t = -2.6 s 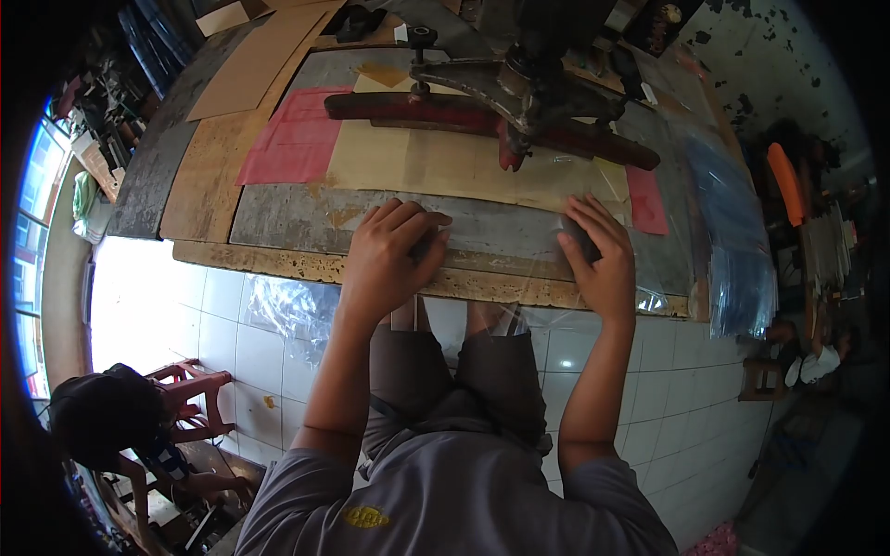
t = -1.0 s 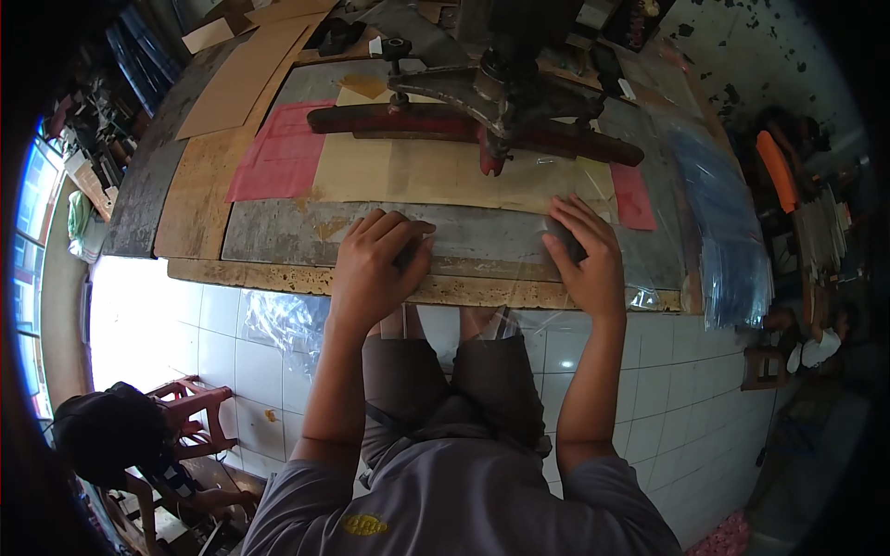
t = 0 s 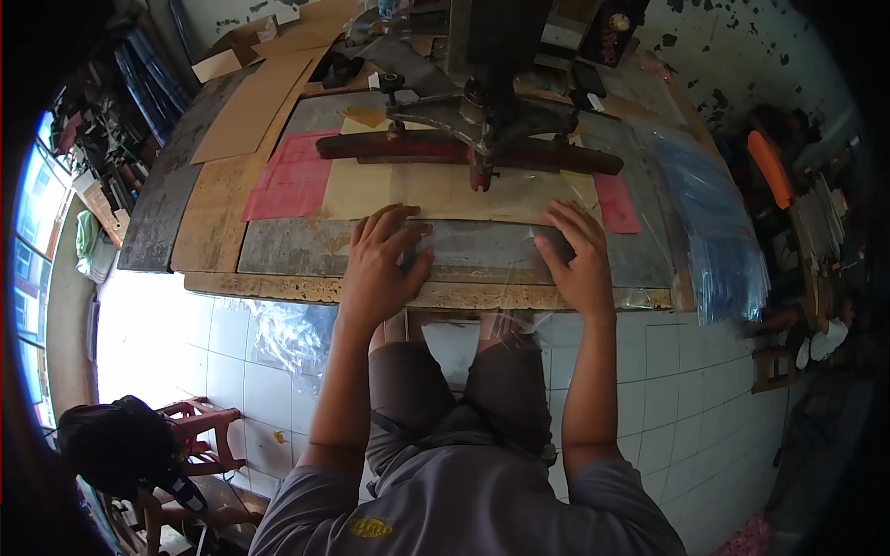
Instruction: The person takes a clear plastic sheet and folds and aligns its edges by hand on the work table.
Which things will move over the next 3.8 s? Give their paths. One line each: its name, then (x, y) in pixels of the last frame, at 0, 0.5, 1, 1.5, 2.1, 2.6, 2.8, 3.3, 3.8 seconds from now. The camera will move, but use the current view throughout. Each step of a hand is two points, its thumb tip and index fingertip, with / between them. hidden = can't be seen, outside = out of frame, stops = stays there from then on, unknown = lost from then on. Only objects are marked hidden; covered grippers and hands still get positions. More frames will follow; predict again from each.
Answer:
clear plastic sheet: (481, 253) (492, 258) (501, 261) (484, 271) (495, 287) (462, 277) (461, 277) (463, 274) (455, 274)
left hand: (426, 252)/(426, 229) (424, 258)/(422, 234) (423, 258)/(421, 237) (412, 257)/(404, 231) (401, 254)/(375, 202) (361, 235)/(349, 206) (353, 230)/(347, 208) (348, 225)/(344, 207) (345, 229)/(342, 209)
right hand: (541, 240)/(552, 214) (559, 224)/(575, 197) (580, 202)/(586, 196) (600, 223)/(596, 230) (605, 273)/(596, 271) (581, 240)/(579, 235) stops

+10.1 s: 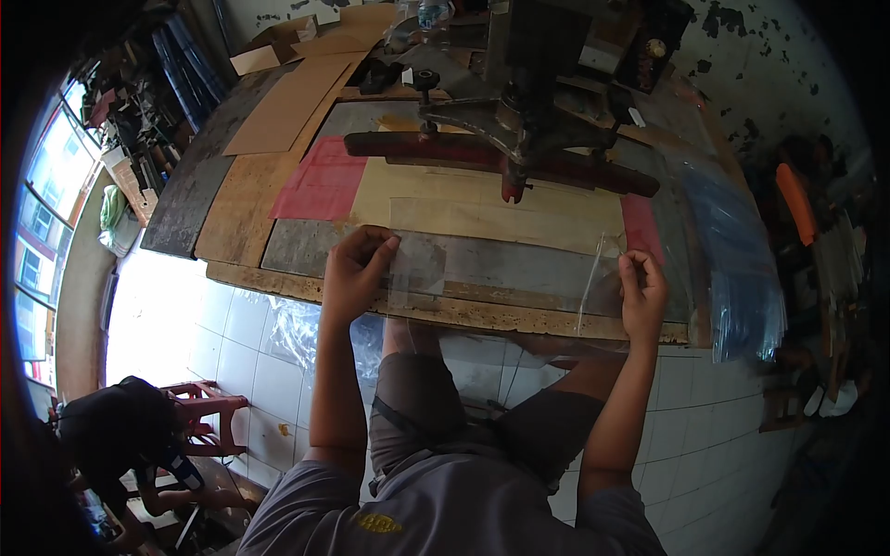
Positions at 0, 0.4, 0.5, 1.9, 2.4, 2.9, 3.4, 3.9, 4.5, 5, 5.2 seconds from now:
clear plastic sheet: (501, 285) (499, 285) (498, 285) (490, 310) (467, 384) (395, 365) (423, 380) (425, 375) (457, 368) (452, 410) (468, 423)
left hand: (393, 241)/(392, 243) (393, 241)/(390, 246) (392, 242)/(389, 249) (546, 371)/(544, 347) (492, 414)/(483, 405) (443, 446)/(439, 422) (412, 413)/(394, 405) (420, 410)/(415, 404) (422, 345)/(419, 335) (481, 396)/(463, 389) (494, 400)/(505, 391)
right hand: (624, 256)/(622, 262) (625, 257)/(621, 261) (624, 256)/(621, 261) (611, 332)/(609, 332) (593, 421)/(574, 371) (502, 379)/(489, 347) (525, 367)/(521, 377) (515, 381)/(515, 390) (540, 400)/(540, 409) (559, 399)/(573, 382) (521, 442)/(554, 387)

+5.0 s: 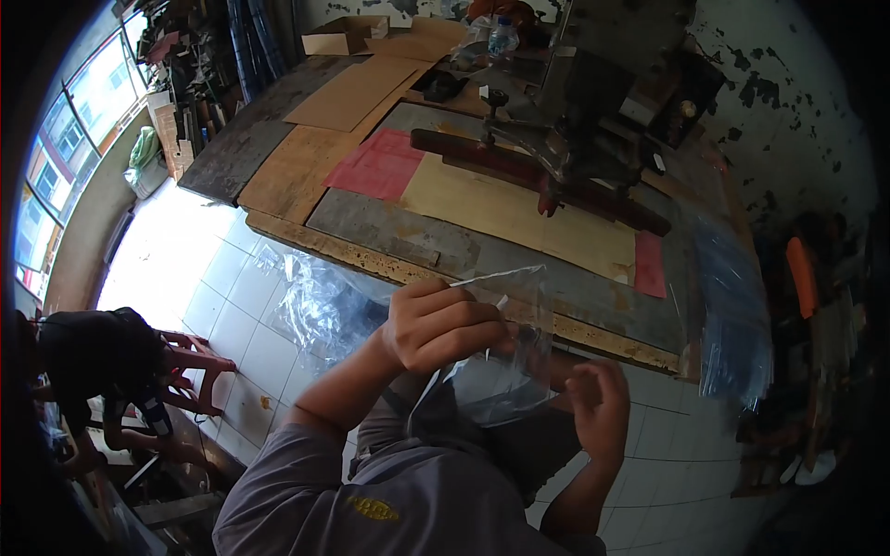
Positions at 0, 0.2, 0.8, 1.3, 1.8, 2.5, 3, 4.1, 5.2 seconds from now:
clear plastic sheet: (487, 347) (496, 365) (499, 380) (520, 373) (538, 367) (534, 338) (506, 326) (503, 318) (509, 313)
left hand: (511, 342)/(502, 326) (519, 352)/(534, 337) (534, 347)/(526, 324) (519, 385)/(530, 350) (495, 347)/(484, 320) (432, 292)/(432, 279) (446, 229)/(446, 204) (441, 234)/(447, 214) (442, 235)/(448, 220)
right hand: (563, 384)/(576, 373) (538, 390)/(573, 341) (540, 341)/(554, 318) (547, 338)/(563, 314) (582, 321)/(597, 306) (645, 284)/(650, 275) (610, 282)/(606, 279) stops

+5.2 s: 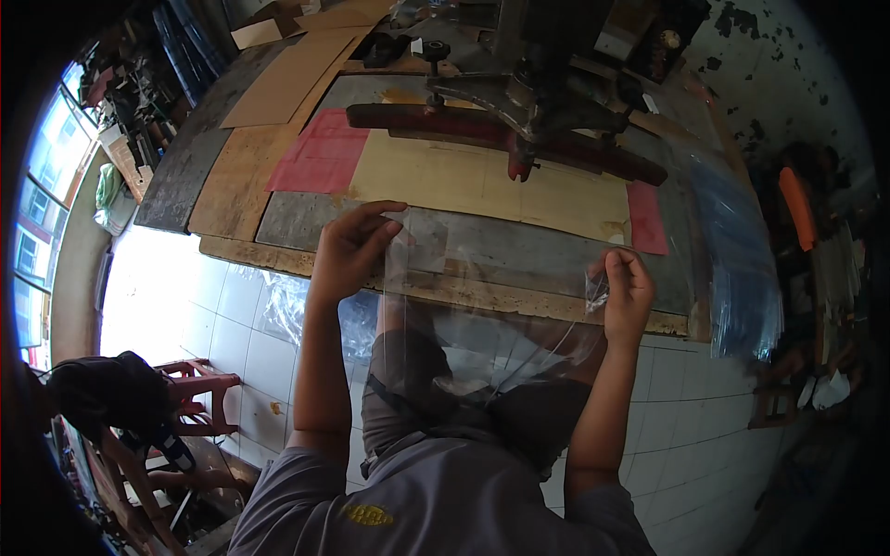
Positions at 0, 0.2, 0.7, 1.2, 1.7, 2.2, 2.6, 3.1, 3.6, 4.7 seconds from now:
clear plastic sheet: (489, 306) (491, 307) (488, 309) (472, 329) (464, 318) (500, 325) (505, 312) (506, 299) stops
left hand: (395, 227)/(401, 207) (394, 226)/(400, 207) (388, 222)/(394, 208) (360, 287)/(357, 286) (351, 281)/(349, 279) (380, 216)/(384, 200) (408, 201)/(410, 196) (409, 202)/(411, 201) stops
right hand: (612, 255)/(602, 255) (611, 255)/(602, 255) (613, 257)/(601, 261) (582, 334)/(581, 323) (567, 322)/(568, 315) (643, 264)/(627, 265) (628, 243)/(615, 248) stops

